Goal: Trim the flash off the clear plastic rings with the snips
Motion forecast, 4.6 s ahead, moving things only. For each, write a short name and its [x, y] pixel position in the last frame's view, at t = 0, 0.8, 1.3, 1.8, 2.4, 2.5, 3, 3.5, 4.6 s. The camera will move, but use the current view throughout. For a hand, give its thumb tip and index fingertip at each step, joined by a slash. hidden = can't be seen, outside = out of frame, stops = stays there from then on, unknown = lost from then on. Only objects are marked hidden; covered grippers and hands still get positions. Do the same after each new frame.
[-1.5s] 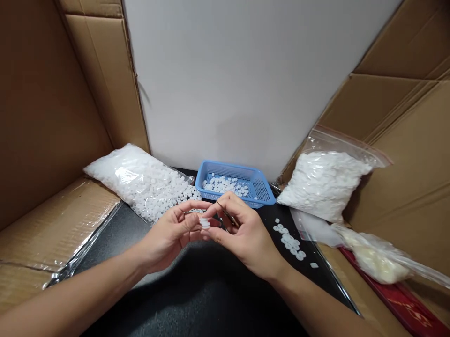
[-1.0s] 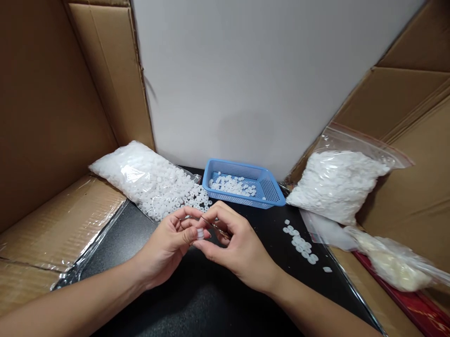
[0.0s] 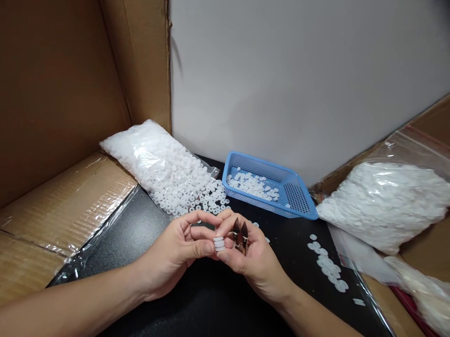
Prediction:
dark metal snips: [240, 237] [239, 239] [240, 246] [274, 191] [253, 273] [293, 244] [292, 234] [233, 205] [339, 256]
short stack of plastic rings: [219, 243] [220, 248] [215, 232] [261, 184] hidden hidden hidden hidden hidden
left hand: [226, 244]/[222, 227] [227, 245]/[216, 235] [220, 228]/[219, 225] [220, 226]/[213, 225] [243, 275]/[234, 259] [241, 267]/[233, 263] [228, 261]/[243, 245] [241, 255]/[252, 258] [224, 217]/[223, 221]
right hand: [215, 254]/[220, 243] [219, 260]/[220, 244] [219, 236]/[214, 229] [259, 183]/[260, 186] [259, 264]/[239, 256] [299, 250]/[276, 236] [281, 227]/[269, 224] [219, 211]/[220, 201] [327, 242]/[325, 248]

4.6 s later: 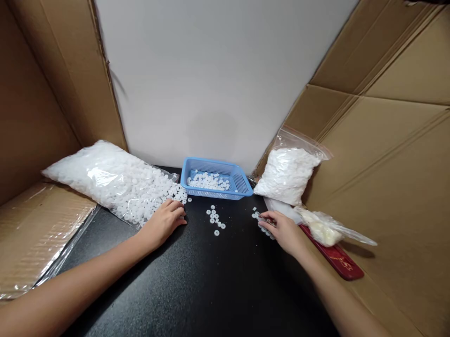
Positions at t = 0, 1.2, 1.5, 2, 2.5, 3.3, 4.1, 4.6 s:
dark metal snips: [268, 221] [190, 208] [198, 202] [217, 209] [220, 214] [225, 210] [267, 220] [192, 231]
short stack of plastic rings: hidden [177, 219] [179, 218] [173, 219] [180, 225] [180, 227] [177, 228] [175, 228]
left hand: [187, 217]/[187, 221] [180, 219]/[181, 212] [180, 218]/[183, 208] [176, 216]/[178, 212] [185, 223]/[185, 223] [185, 224]/[185, 225] [180, 222]/[180, 224] [177, 223]/[177, 225]
right hand: [259, 213]/[261, 219] [179, 215]/[177, 217] [177, 216]/[181, 217] [212, 210]/[208, 215] [219, 218]/[211, 218] [213, 224]/[214, 223] [260, 224]/[261, 223] [172, 237]/[169, 226]

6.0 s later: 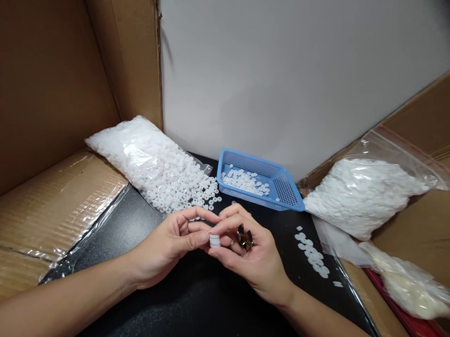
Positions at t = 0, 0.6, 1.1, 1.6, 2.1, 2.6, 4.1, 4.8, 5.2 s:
dark metal snips: [245, 238] [244, 241] [243, 240] [244, 242] [247, 242] [233, 230] [219, 236] stops
left hand: [217, 234]/[220, 223] [216, 238]/[215, 225] [220, 244]/[215, 229] [214, 237]/[218, 230] [220, 247]/[213, 233] [216, 251]/[207, 216] [215, 245]/[203, 228] [216, 244]/[205, 226] [218, 249]/[202, 224]
right hand: [208, 250]/[212, 239] [211, 250]/[212, 240] [210, 253]/[212, 243] [211, 252]/[210, 243] [215, 249]/[205, 236] [235, 240]/[238, 201] [224, 239]/[213, 216] [225, 240]/[211, 218] [229, 242]/[212, 219]

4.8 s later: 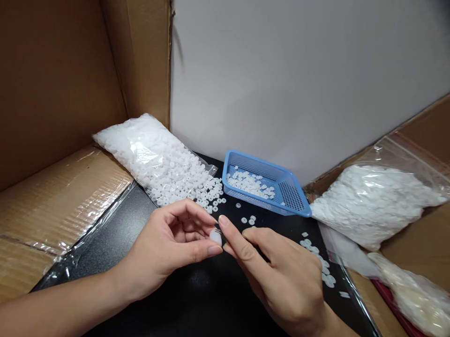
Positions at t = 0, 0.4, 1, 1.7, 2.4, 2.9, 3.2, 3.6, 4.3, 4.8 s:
dark metal snips: [224, 234] [223, 236] [224, 237] [223, 241] [252, 232] [234, 246] [233, 245] stops
left hand: [224, 245]/[212, 226] [226, 251]/[210, 224] [225, 254]/[209, 226] [225, 261]/[211, 229] [218, 248]/[217, 224] [213, 247]/[211, 224] [215, 246]/[214, 225] [214, 247]/[216, 229] [213, 248]/[216, 233] [212, 245]/[218, 234]
right hand: [233, 241]/[218, 219] [237, 244]/[219, 220] [237, 247]/[219, 222] [243, 253]/[219, 224] [260, 238]/[242, 207] [242, 254]/[224, 232] [242, 253]/[224, 231] [239, 254]/[221, 230] [238, 254]/[221, 231] [236, 252]/[220, 231]

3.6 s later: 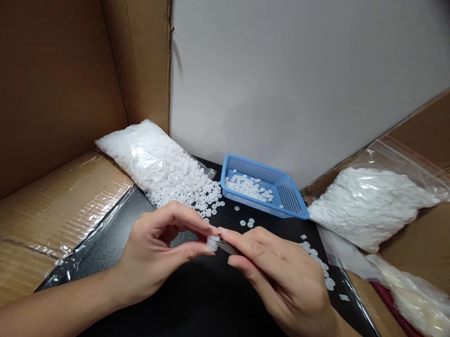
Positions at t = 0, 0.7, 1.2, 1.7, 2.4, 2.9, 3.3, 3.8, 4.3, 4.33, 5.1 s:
dark metal snips: [228, 247] [228, 248] [227, 247] [223, 295] [223, 229] [224, 211] [225, 212] [214, 224] [220, 222] [218, 225] [231, 216]
left hand: [211, 248]/[212, 230] [211, 249]/[213, 234] [209, 246]/[214, 235] [213, 241]/[216, 222] [207, 223]/[207, 220] [187, 209]/[198, 210] [199, 224]/[199, 220] [194, 227]/[195, 215] [189, 221]/[191, 220] [188, 221]/[191, 220] [193, 225]/[201, 221]
right hand: [235, 254]/[218, 231] [234, 255]/[218, 233] [232, 252]/[217, 232] [205, 313]/[179, 292] [237, 199]/[225, 197] [220, 211]/[212, 209] [217, 214]/[215, 215] [211, 227]/[204, 223] [207, 226]/[212, 227] [205, 227]/[211, 228] [211, 216]/[221, 214]

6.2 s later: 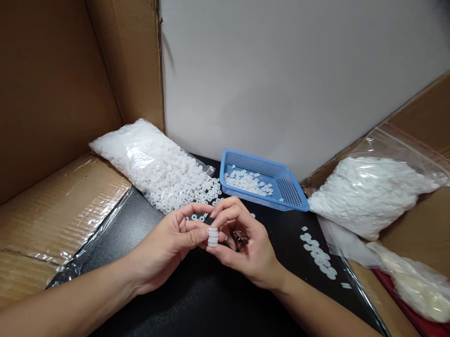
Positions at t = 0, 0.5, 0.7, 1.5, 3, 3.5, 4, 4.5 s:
dark metal snips: [240, 239] [239, 243] [243, 235] [308, 202] [253, 220] [253, 222] [253, 223] [304, 218]
tall stack of plastic rings: [213, 237] [212, 241] [216, 244] [245, 222] [241, 221] [242, 224] [242, 226] [247, 223]
left hand: [218, 228]/[218, 213] [214, 224]/[218, 215] [218, 223]/[220, 218] [257, 232]/[239, 199] [252, 241]/[229, 206] [254, 244]/[232, 211] [255, 245]/[239, 210] [258, 242]/[245, 211]
right hand: [206, 247]/[215, 232] [207, 252]/[211, 235] [215, 255]/[212, 237] [290, 196]/[252, 190] [267, 228]/[240, 201] [274, 233]/[240, 202] [272, 234]/[239, 205] [307, 226]/[290, 187]

